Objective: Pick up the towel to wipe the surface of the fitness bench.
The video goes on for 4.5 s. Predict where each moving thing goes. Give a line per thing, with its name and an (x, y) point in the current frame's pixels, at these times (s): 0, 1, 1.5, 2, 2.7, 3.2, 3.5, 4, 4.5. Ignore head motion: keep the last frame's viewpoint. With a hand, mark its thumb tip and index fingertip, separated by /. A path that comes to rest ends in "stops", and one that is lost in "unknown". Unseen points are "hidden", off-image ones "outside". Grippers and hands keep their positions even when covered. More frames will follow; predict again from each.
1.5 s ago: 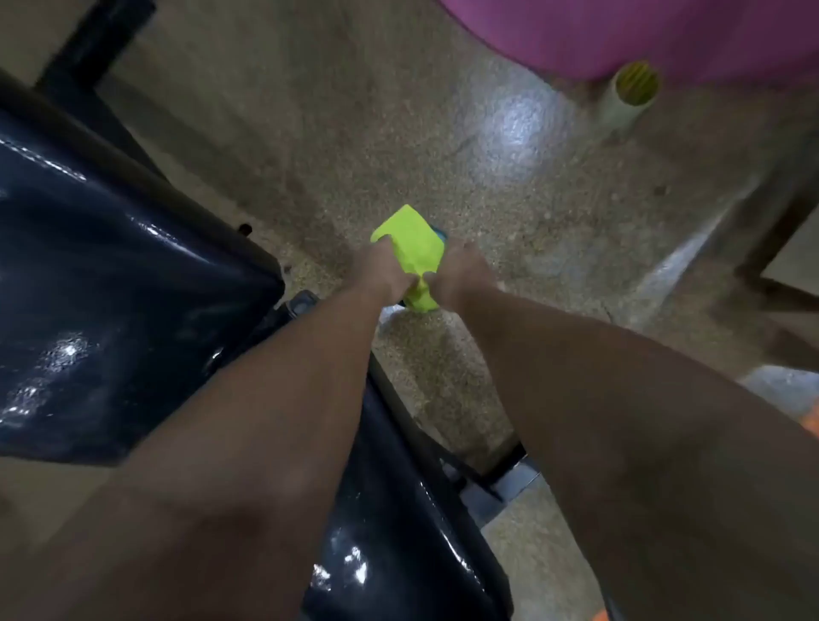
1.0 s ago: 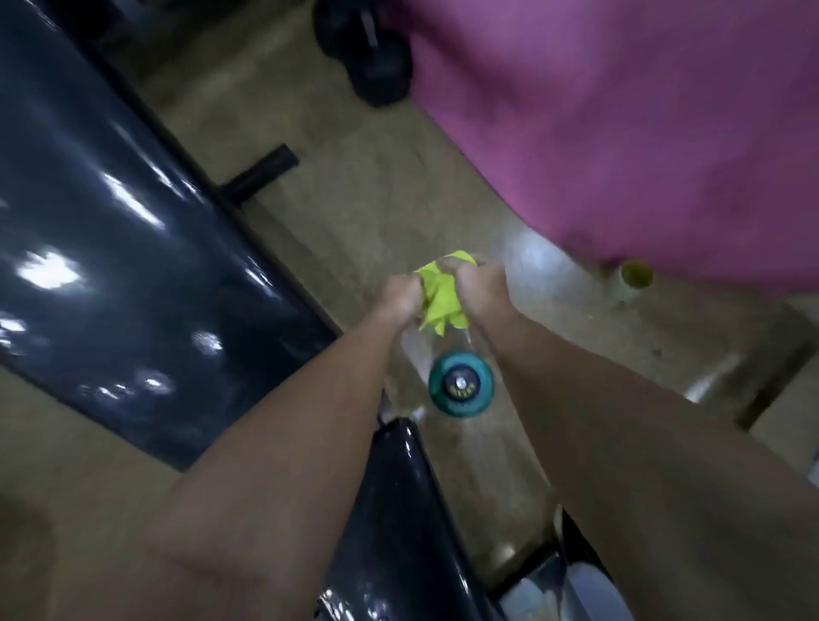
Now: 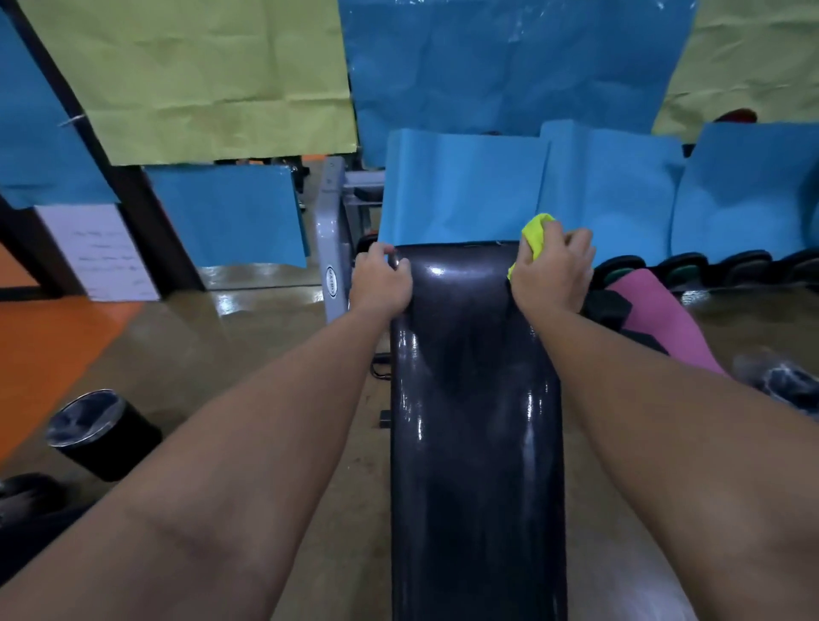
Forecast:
neon yellow towel: (535, 241) (509, 256) (497, 265) (515, 271) (520, 278) (493, 267) (486, 281) (479, 279) (500, 293)
left hand: (404, 261)/(395, 254) (414, 263)/(402, 275) (406, 262)/(409, 279) (401, 271)/(404, 273) (406, 240)/(410, 248) stops
right hand: (525, 242)/(541, 233) (485, 260)/(495, 249) (476, 272)/(486, 256) (502, 272)/(515, 279) (498, 293)/(507, 271) (462, 275)/(473, 254) (458, 290)/(469, 269) (446, 291)/(459, 266) (472, 307)/(483, 284)

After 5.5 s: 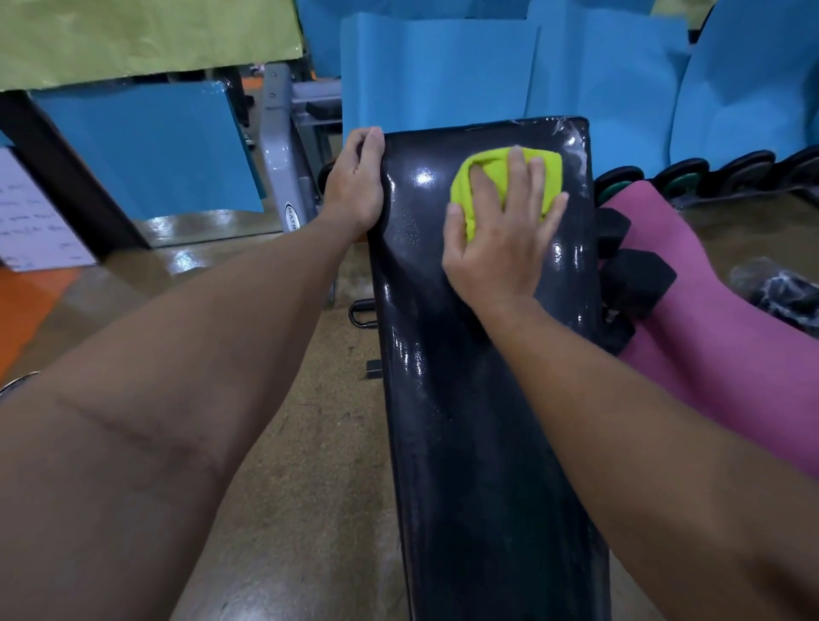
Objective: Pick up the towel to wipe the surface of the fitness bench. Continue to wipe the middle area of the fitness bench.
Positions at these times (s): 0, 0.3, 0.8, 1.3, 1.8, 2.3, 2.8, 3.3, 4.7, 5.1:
neon yellow towel: (504, 188) (516, 189) (462, 207) (441, 231) (453, 228) (430, 242) (509, 266) (550, 258) (560, 257) (562, 267)
left hand: (376, 135)/(388, 154) (376, 135)/(388, 156) (376, 136)/(389, 153) (370, 183)/(392, 202) (379, 143)/(391, 164) (380, 151)/(387, 168) (377, 149)/(382, 174) (376, 153)/(389, 183) (378, 185)/(407, 222) (372, 182)/(391, 208)
right hand: (460, 206)/(476, 174) (473, 205)/(493, 175) (419, 230)/(434, 193) (407, 263)/(416, 227) (415, 255)/(427, 219) (389, 274)/(400, 235) (470, 293)/(483, 261) (505, 268)/(524, 256) (533, 266)/(559, 220) (532, 275)/(557, 230)

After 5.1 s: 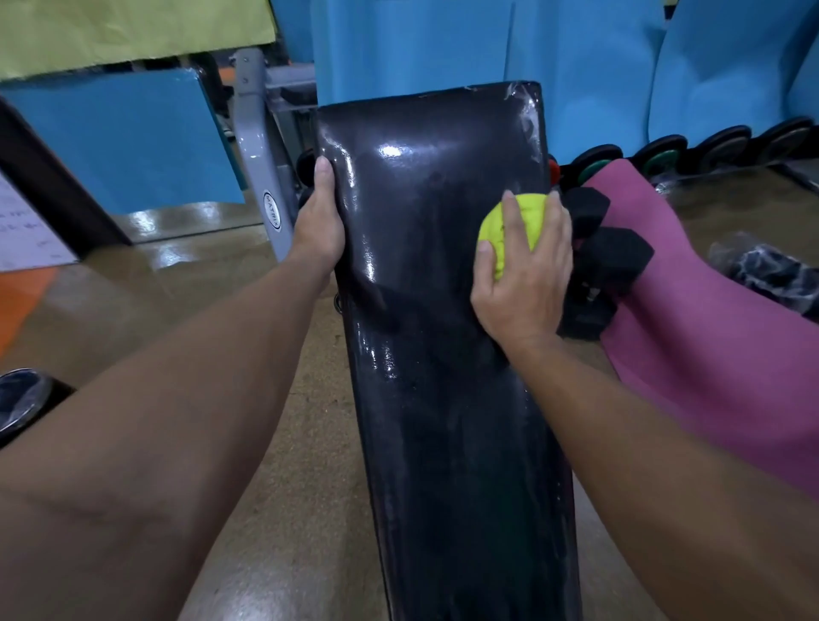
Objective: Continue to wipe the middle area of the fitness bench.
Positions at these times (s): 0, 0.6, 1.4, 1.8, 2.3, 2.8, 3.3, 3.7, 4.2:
neon yellow towel: (518, 232) (492, 248) (480, 258) (467, 246) (457, 250) (470, 257) (440, 248) (415, 260) (410, 282)
left hand: (324, 151)/(353, 182) (325, 154)/(354, 185) (324, 155)/(356, 187) (324, 161)/(353, 187) (323, 156)/(357, 190) (323, 161)/(358, 193) (324, 163)/(353, 196) (325, 163)/(351, 195) (340, 164)/(350, 184)
right hand: (489, 241)/(513, 196) (456, 271)/(469, 220) (442, 282)/(459, 233) (426, 270)/(437, 220) (418, 273)/(431, 225) (432, 279)/(444, 233) (401, 267)/(414, 219) (380, 288)/(384, 243) (368, 302)/(380, 256)

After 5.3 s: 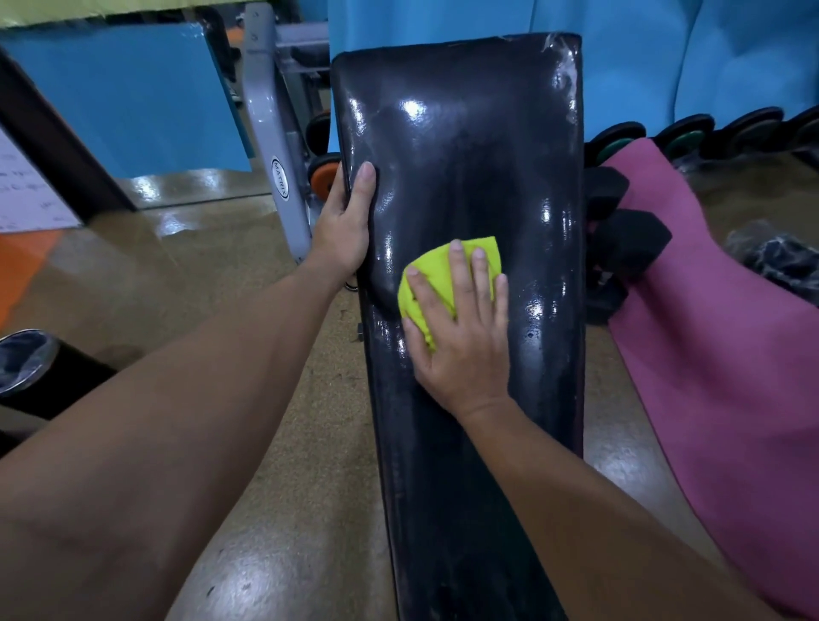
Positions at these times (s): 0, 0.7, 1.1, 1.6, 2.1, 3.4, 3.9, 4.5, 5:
neon yellow towel: (449, 284) (511, 251) (525, 246) (522, 287) (540, 291) (548, 299) (509, 291) (525, 316) (545, 318)
left hand: (367, 170)/(366, 165) (362, 170)/(363, 170) (360, 169)/(362, 170) (363, 163)/(368, 168) (358, 166)/(361, 165) (361, 164)/(366, 170) (355, 169)/(366, 177) (372, 196)/(367, 189) (367, 195)/(359, 191)
right hand: (413, 311)/(420, 265) (464, 266)/(480, 219) (478, 255)/(502, 206) (480, 301)/(495, 254) (498, 304)/(516, 257) (522, 300)/(555, 262) (462, 304)/(482, 258) (483, 327)/(503, 282) (506, 323)/(535, 282)

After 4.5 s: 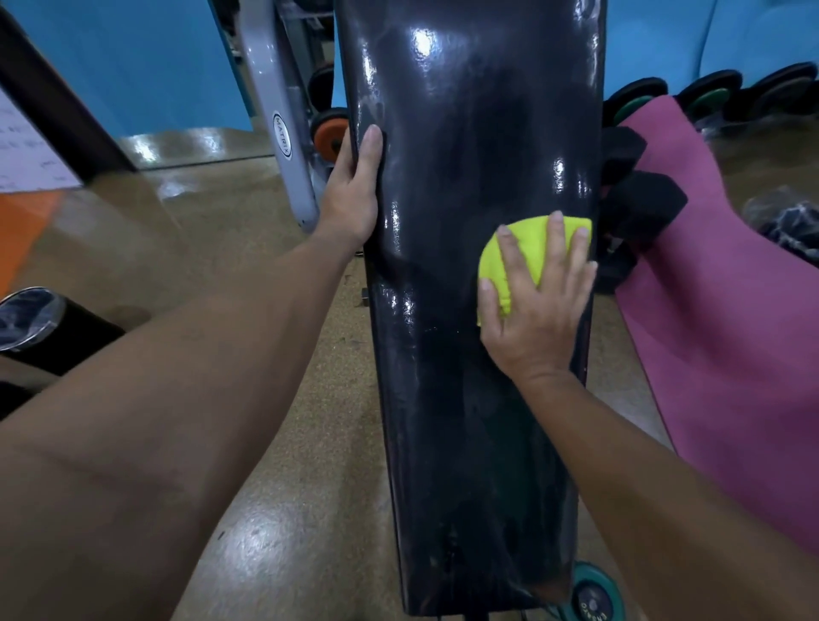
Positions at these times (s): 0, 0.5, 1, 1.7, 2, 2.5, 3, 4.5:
neon yellow towel: (532, 262) (553, 264) (526, 258) (459, 279) (427, 280) (432, 288) (458, 289) (468, 307)
left hand: (377, 132)/(372, 129) (372, 130)/(364, 132) (370, 135)/(369, 131) (370, 137)/(371, 132) (370, 136)/(366, 129) (369, 138)/(368, 133) (376, 156)/(361, 150) (373, 192)/(376, 187)
right hand: (489, 273)/(511, 227) (513, 269)/(545, 228) (477, 264)/(505, 220) (418, 299)/(427, 253) (389, 308)/(392, 260) (397, 312)/(400, 267) (415, 306)/(425, 261) (421, 322)/(435, 276)

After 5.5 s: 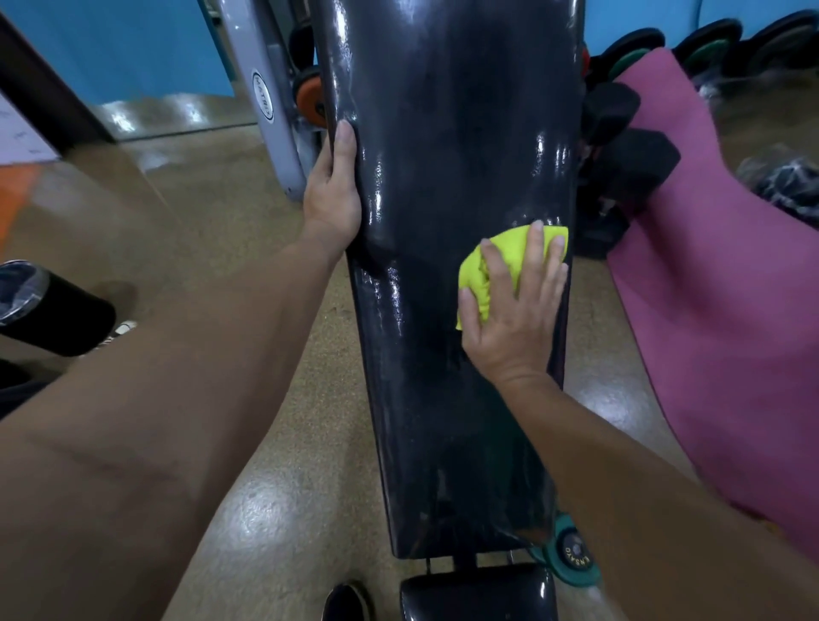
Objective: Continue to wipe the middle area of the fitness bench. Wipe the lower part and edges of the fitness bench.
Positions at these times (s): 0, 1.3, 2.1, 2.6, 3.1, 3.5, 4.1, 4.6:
neon yellow towel: (511, 270) (509, 269) (504, 274) (498, 269) (495, 264) (495, 260) (456, 280) (464, 293)
left hand: (345, 127)/(354, 134) (343, 127)/(354, 137) (350, 141)/(363, 154) (353, 163)/(365, 173) (348, 166)/(364, 177) (345, 166)/(368, 179) (344, 170)/(354, 176) (345, 169)/(365, 183)
right hand: (470, 282)/(492, 242) (468, 281)/(488, 235) (463, 285)/(482, 240) (457, 281)/(474, 237) (448, 273)/(474, 229) (449, 270)/(472, 226) (417, 302)/(428, 255) (428, 315)/(439, 269)

